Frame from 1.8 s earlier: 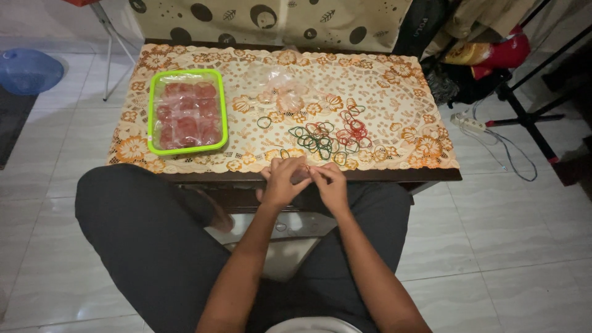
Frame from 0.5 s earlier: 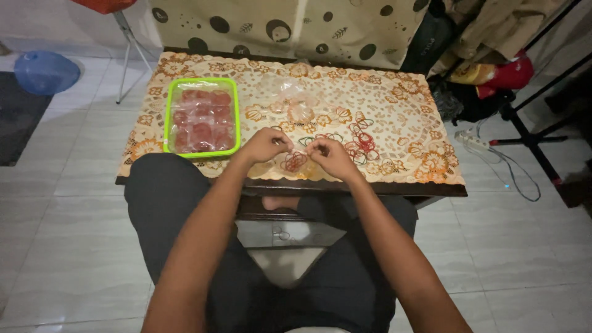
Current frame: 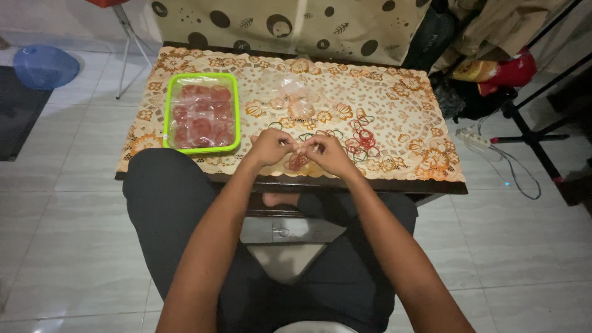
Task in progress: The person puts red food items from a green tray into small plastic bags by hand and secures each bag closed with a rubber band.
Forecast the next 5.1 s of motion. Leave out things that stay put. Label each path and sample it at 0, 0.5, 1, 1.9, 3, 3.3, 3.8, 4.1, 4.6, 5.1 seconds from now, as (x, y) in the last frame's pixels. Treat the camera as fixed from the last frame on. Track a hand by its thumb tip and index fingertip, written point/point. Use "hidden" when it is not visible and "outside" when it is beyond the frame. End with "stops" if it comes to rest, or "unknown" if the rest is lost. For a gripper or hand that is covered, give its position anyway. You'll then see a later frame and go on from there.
small clear plastic bag of red rubber bands: (298, 159) (297, 157) (297, 157) (282, 142) (202, 100) (200, 100) (196, 100) (210, 101) (197, 95) (197, 95)
left hand: (296, 147)/(298, 146) (296, 147)/(299, 147) (293, 144)/(296, 145) (270, 130)/(274, 131) (178, 73)/(184, 75) (189, 91)/(189, 78) (193, 106)/(191, 91) (211, 84)/(207, 74) (266, 106)/(265, 108) (264, 105)/(266, 109)
right hand: (301, 152)/(300, 148) (298, 150)/(298, 148) (303, 149)/(302, 147) (295, 135)/(294, 134) (213, 83)/(210, 81) (200, 84)/(201, 80) (197, 106)/(195, 90) (212, 91)/(214, 83) (280, 108)/(279, 105) (282, 114)/(280, 113)

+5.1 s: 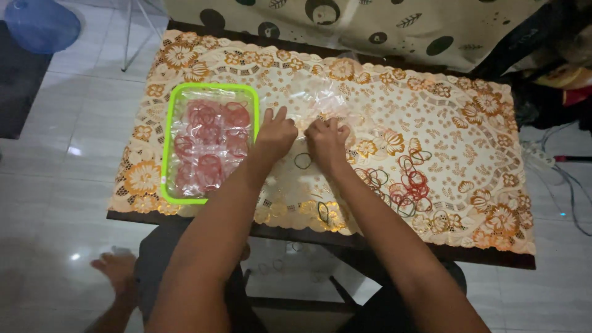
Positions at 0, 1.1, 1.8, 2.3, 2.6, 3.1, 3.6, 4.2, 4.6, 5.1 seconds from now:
small clear plastic bag: (303, 130) (341, 188) (353, 249) (352, 252) (358, 247) (357, 254) (350, 255) (348, 254) (349, 257) (348, 248)
left hand: (289, 128)/(289, 134) (332, 188)/(333, 189) (355, 256)/(353, 249) (356, 261)/(352, 257) (353, 257)/(350, 253) (360, 279)/(364, 251) (351, 285)/(366, 253) (352, 280)/(363, 247) (352, 280)/(363, 256) (354, 266)/(361, 238)
right hand: (309, 139)/(307, 138) (351, 200)/(348, 191) (358, 243)/(359, 239) (352, 246)/(355, 244) (359, 242)/(362, 239) (363, 240)/(366, 235) (354, 245)/(355, 236) (354, 244)/(355, 236) (350, 247)/(355, 238) (360, 241)/(356, 236)

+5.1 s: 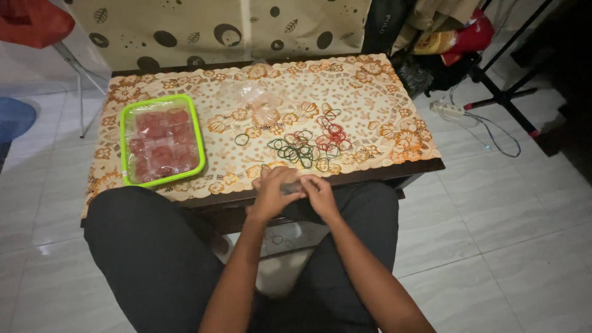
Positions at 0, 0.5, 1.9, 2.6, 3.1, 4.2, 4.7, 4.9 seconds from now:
small clear plastic bag: (292, 186) (293, 186) (292, 183) (283, 174) (275, 174) (275, 173) (255, 167) (254, 166)
red rubber band: hidden hidden (348, 147) (330, 144) (291, 163) (278, 171) hidden hidden
left hand: (299, 196)/(297, 172) (304, 201)/(300, 173) (304, 194)/(297, 170) (299, 184)/(289, 164) (289, 184)/(276, 159) (289, 181)/(277, 158) (272, 166)/(245, 151) (273, 167)/(245, 151)
right hand: (300, 179)/(297, 177) (301, 182)/(298, 178) (350, 147)/(349, 147) (335, 143)/(335, 143) (295, 159)/(299, 157) (284, 165)/(286, 164) (313, 155)/(311, 152) (310, 158)/(309, 155)

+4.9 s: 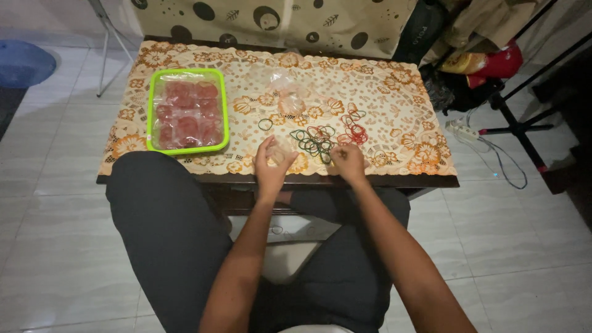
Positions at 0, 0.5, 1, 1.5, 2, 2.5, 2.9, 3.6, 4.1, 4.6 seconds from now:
small clear plastic bag: (280, 153) (277, 154) (276, 152) (281, 158) (285, 157) (288, 158) (291, 157) (287, 156) stops
red rubber band: hidden hidden (321, 141) (336, 139) (315, 132) (302, 146) (297, 153) hidden hidden hidden
left hand: (299, 156)/(273, 137) (298, 159)/(274, 138) (298, 158)/(273, 138) (302, 160)/(281, 139) (307, 164)/(289, 141) (309, 167)/(290, 141) (308, 165)/(291, 140) (304, 165)/(287, 142) stops
right hand: (331, 155)/(331, 152) (324, 147)/(324, 147) (322, 145)/(321, 146) (343, 137)/(339, 135) (320, 139)/(318, 136) (310, 149)/(307, 148) (305, 150)/(302, 150) (304, 145)/(299, 143) (318, 150)/(315, 148) (318, 151)/(315, 152)

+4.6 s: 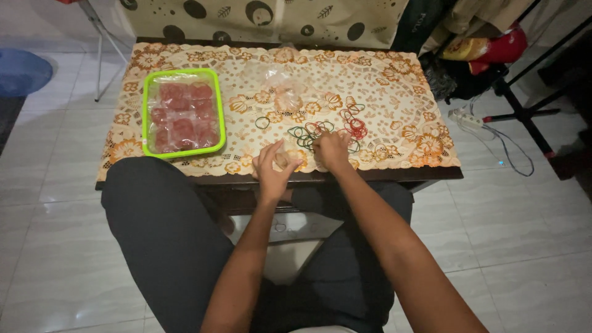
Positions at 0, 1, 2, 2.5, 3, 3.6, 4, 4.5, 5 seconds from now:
red rubber band: hidden (325, 134) (301, 147) (298, 147) (297, 151) hidden hidden hidden hidden
right hand: (317, 148)/(314, 149) (327, 138)/(329, 141) (303, 143)/(301, 146) (303, 144)/(301, 150) (306, 153)/(305, 145) (300, 152)/(302, 147) (302, 151)/(300, 149) (297, 150)/(295, 146) (335, 149)/(331, 146)

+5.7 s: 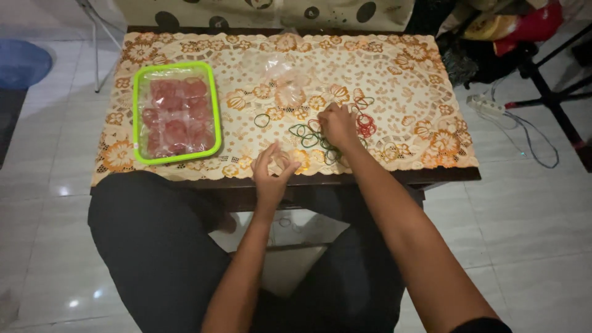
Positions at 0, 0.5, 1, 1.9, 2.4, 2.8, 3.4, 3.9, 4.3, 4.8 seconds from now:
small clear plastic bag: (279, 162) (275, 164) (281, 172) (291, 173) (291, 172) (281, 171) (278, 170) (278, 171) (278, 171) (287, 176)
red rubber band: (320, 120) (326, 123) (337, 145) (299, 171) (296, 173) hidden hidden hidden hidden hidden
red rubber band: hidden hidden hidden hidden hidden hidden (311, 120) (315, 122) (335, 131) (313, 169)
left hand: (303, 167)/(278, 143) (299, 169)/(275, 145) (300, 178)/(286, 152) (304, 186)/(293, 157) (300, 185)/(292, 157) (297, 177)/(278, 154) (298, 180)/(279, 154) (298, 175)/(279, 151) (299, 179)/(280, 153) (303, 186)/(288, 158)
right hand: (323, 121)/(321, 123) (333, 118)/(331, 118) (340, 142)/(337, 137) (306, 172)/(303, 168) (305, 174)/(301, 170) (324, 150)/(320, 148) (311, 125)/(310, 122) (319, 118)/(318, 117) (334, 128)/(334, 124) (316, 162)/(316, 162)

